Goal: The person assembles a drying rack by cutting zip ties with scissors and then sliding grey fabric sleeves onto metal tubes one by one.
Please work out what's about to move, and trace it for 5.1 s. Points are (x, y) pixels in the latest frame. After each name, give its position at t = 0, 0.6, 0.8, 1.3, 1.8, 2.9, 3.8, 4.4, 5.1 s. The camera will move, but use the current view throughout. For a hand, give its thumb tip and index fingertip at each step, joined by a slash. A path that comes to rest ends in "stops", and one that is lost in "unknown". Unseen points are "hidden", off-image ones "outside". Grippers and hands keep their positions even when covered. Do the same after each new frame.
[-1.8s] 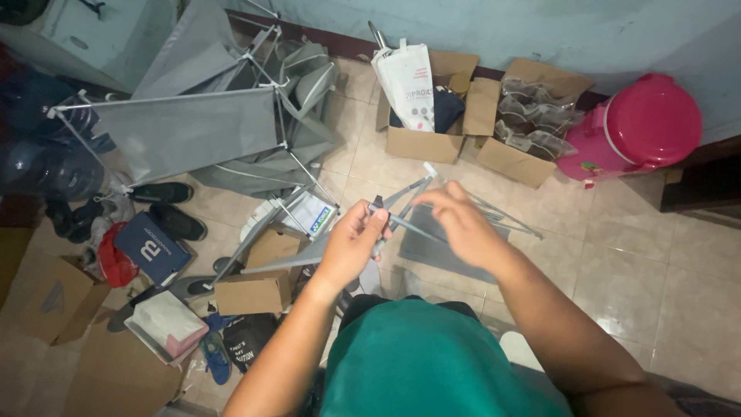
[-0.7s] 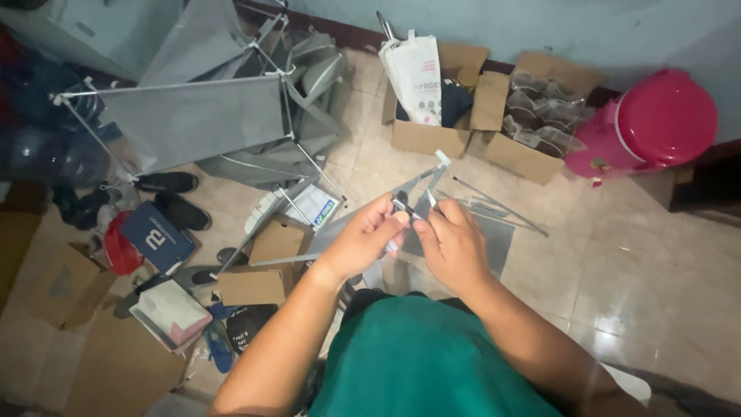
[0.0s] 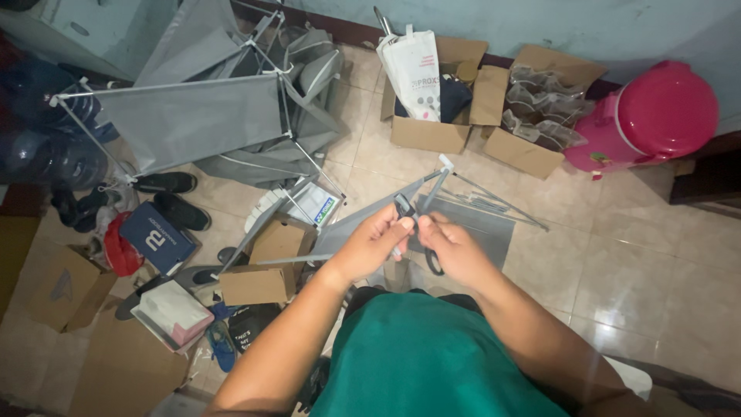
black-handled scissors: (432, 257) hidden hidden hidden hidden hidden hidden hidden (449, 254)
metal tube with black tie: (408, 208) (406, 231) (403, 240) (399, 253) (404, 243) (407, 224) (406, 212) (417, 204) (414, 203)
grey fabric shelf panel with rods: (342, 235) (361, 220) (363, 222) (366, 219) (363, 222) (375, 217) (350, 235) (334, 237) (342, 232)
left hand: (408, 224)/(411, 231) (386, 218)/(402, 230) (392, 224)/(406, 246) (399, 239)/(397, 252) (400, 239)/(405, 246) (402, 232)/(403, 252) (398, 225)/(413, 237) (406, 211)/(416, 220) (417, 221)/(423, 224)
right hand: (424, 221)/(420, 240) (420, 240)/(420, 240) (417, 249)/(426, 243) (416, 262)/(425, 246) (406, 253)/(425, 241) (418, 234)/(432, 233) (427, 223)/(426, 232) (423, 217)/(437, 205) (425, 215)/(422, 230)

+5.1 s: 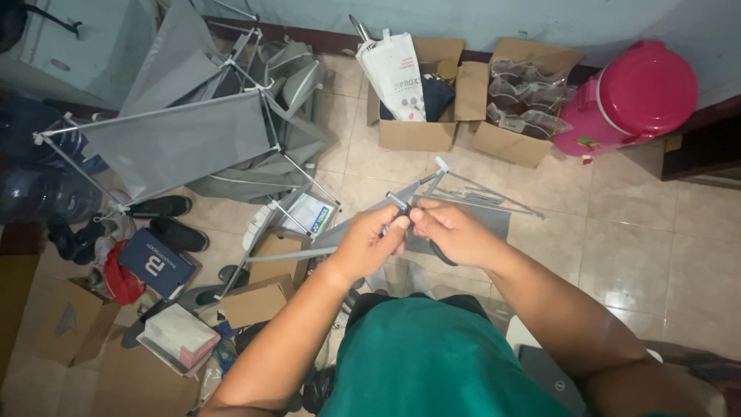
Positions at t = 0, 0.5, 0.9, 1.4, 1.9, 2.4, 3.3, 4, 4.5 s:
black-handled scissors: (440, 251) (465, 175) (435, 240) (442, 247) hidden hidden (453, 222) (456, 208) (458, 196)
metal tube with black tie: (402, 204) (452, 144) (413, 194) (409, 206) (411, 208) (398, 193) (415, 208) (416, 196) (422, 172)
grey fabric shelf panel with rods: (332, 237) (378, 204) (324, 236) (323, 238) (319, 241) (325, 239) (321, 239) (330, 232) (326, 249)
left hand: (406, 222)/(412, 224) (359, 212)/(363, 222) (408, 216)/(409, 194) (404, 211)/(404, 206) (399, 209)/(401, 213) (401, 201)/(393, 207) (400, 213)/(414, 200) (413, 224)/(400, 224) (401, 226)/(403, 227)
right hand: (413, 215)/(412, 231) (478, 153)/(474, 185) (425, 209)/(422, 222) (429, 216)/(431, 236) (429, 216)/(433, 220) (418, 209)/(417, 227) (429, 219)/(433, 217) (425, 210)/(446, 210) (434, 184)/(444, 195)

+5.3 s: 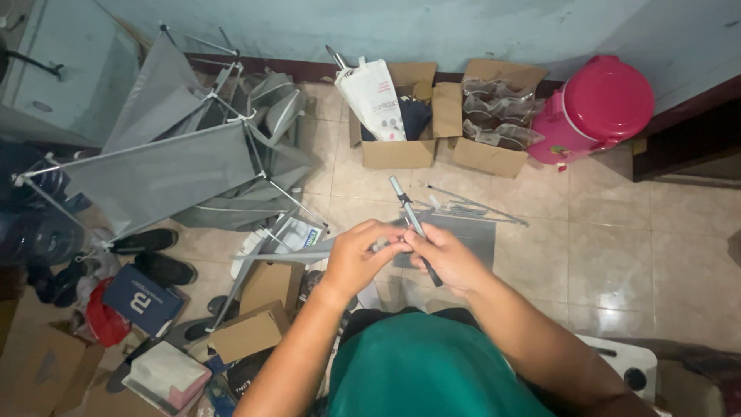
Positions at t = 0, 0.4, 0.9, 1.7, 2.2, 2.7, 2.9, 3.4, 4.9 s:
black-handled scissors: (431, 271) (447, 266) (499, 242) (473, 249) (414, 251) (408, 258) (410, 289) (421, 245) (413, 236)
metal tube with black tie: (411, 214) (438, 210) (507, 205) (460, 203) (383, 234) (378, 236) (380, 234) (380, 248) (353, 246)
grey fabric shelf panel with rods: (318, 250) (319, 253) (310, 253) (313, 243) (298, 255) (303, 260) (303, 260) (307, 256) (299, 258)
left hand: (403, 247)/(402, 232) (391, 232)/(398, 220) (372, 243)/(376, 231) (373, 243)/(379, 230) (379, 243)/(373, 230) (365, 232)/(372, 222) (371, 239)/(375, 219) (370, 230)/(381, 216) (355, 223)/(364, 241)
right hand: (410, 234)/(399, 239) (431, 228)/(428, 231) (497, 215)/(492, 211) (467, 209)/(453, 221) (393, 245)/(393, 243) (388, 249)/(384, 250) (390, 246)/(385, 253) (423, 222)/(429, 196) (425, 260)/(442, 234)

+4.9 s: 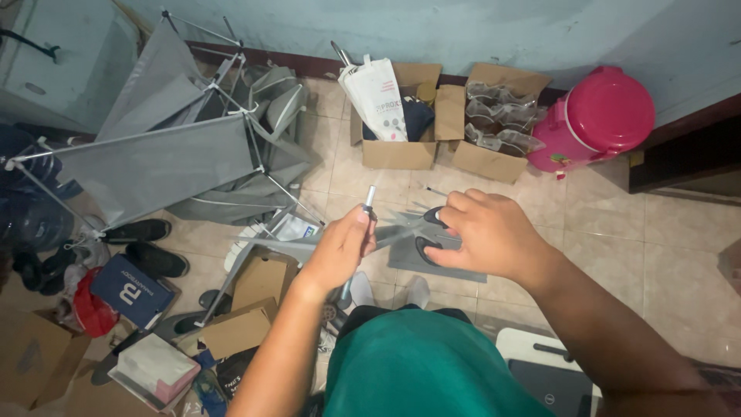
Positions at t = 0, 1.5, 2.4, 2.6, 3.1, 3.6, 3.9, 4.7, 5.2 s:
black-handled scissors: (419, 229) (416, 230) (403, 241) (396, 244) (415, 239) (410, 232) (411, 227) (413, 230) (408, 237)
grey fabric shelf panel with rods: (306, 247) (303, 246) (307, 232) (308, 230) (310, 239) (307, 243) (306, 242) (307, 243) (309, 236)
left hand: (363, 215)/(370, 233) (366, 224)/(367, 247) (358, 215)/(365, 240) (358, 210)/(365, 235) (358, 222)/(365, 247) (362, 222)/(363, 248) (363, 217)/(367, 243) (364, 220)/(367, 248) (359, 221)/(361, 249)
right hand: (430, 254)/(448, 229) (436, 253)/(451, 232) (413, 259)/(414, 256) (404, 255)/(399, 256) (423, 265)/(435, 237) (427, 253)/(443, 228) (431, 245)/(444, 220) (435, 248)/(449, 227) (422, 255)/(442, 240)

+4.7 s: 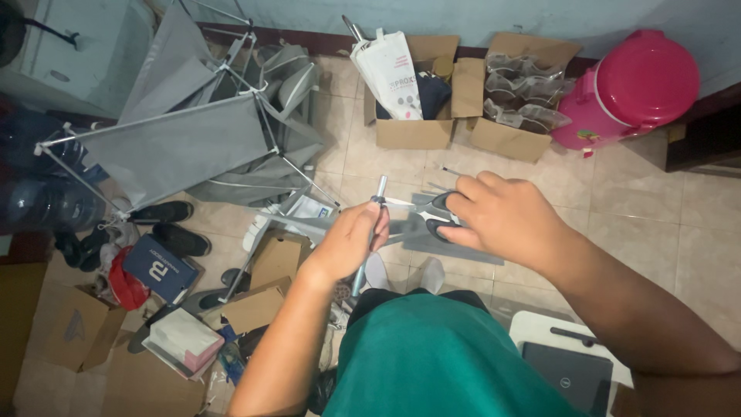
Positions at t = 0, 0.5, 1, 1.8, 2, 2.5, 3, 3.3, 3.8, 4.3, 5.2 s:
black-handled scissors: (424, 214) (419, 221) (398, 223) (416, 229) (426, 230) (429, 221) (411, 213) (412, 206) (418, 198) (415, 203) (496, 160)
metal tube with black tie: (370, 232) (366, 234) (369, 217) (378, 231) (376, 217) (401, 228) (409, 262) (410, 253) (407, 254) (416, 252) (463, 227)
grey fabric shelf panel with rods: (316, 227) (318, 220) (316, 220) (322, 234) (321, 234) (335, 237) (328, 237) (331, 238) (334, 233) (331, 235) (316, 237)
left hand: (374, 204)/(376, 233) (368, 205)/(371, 233) (369, 189)/(377, 214) (384, 214)/(402, 200) (389, 219)/(394, 210) (398, 234)/(408, 230) (409, 240)/(401, 236) (410, 233)/(413, 234) (413, 230)/(412, 240) (415, 229)/(416, 241) (380, 247)/(381, 256)
right hand: (446, 233)/(461, 211) (433, 240)/(455, 225) (402, 240)/(406, 240) (418, 245)/(413, 240) (424, 244)/(445, 241) (434, 215)/(424, 227) (413, 222)/(420, 225) (406, 220)/(422, 224) (419, 206)/(428, 212) (414, 216)/(428, 217) (507, 179)/(506, 182)

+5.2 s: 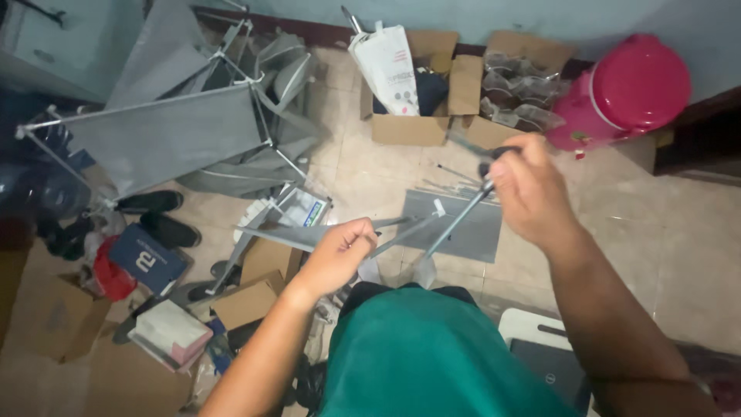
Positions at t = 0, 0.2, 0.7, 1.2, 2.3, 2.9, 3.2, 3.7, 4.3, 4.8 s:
black-handled scissors: (486, 155) (435, 186) (435, 185) (409, 216) (492, 221) (403, 232) (407, 226) (412, 224) (415, 224) (420, 219)
metal tube with black tie: (456, 222) (413, 244) (395, 240) (354, 296) (379, 229) (370, 231) (366, 226) stops
left hand: (375, 244)/(376, 253) (402, 238)/(399, 245) (397, 235)/(392, 246) (403, 242)/(396, 246) (375, 223)/(387, 216) (365, 221)/(381, 213) (363, 220)/(382, 221) (361, 232)/(390, 202) (376, 226)/(388, 192) (372, 225)/(392, 197)
right hand: (498, 174)/(496, 177) (447, 203)/(443, 206) (422, 214)/(426, 204) (411, 237)/(407, 227) (496, 214)/(495, 204) (405, 252)/(409, 221) (411, 243)/(421, 222) (418, 250)/(435, 213) (423, 248)/(439, 216) (427, 242)/(441, 211)

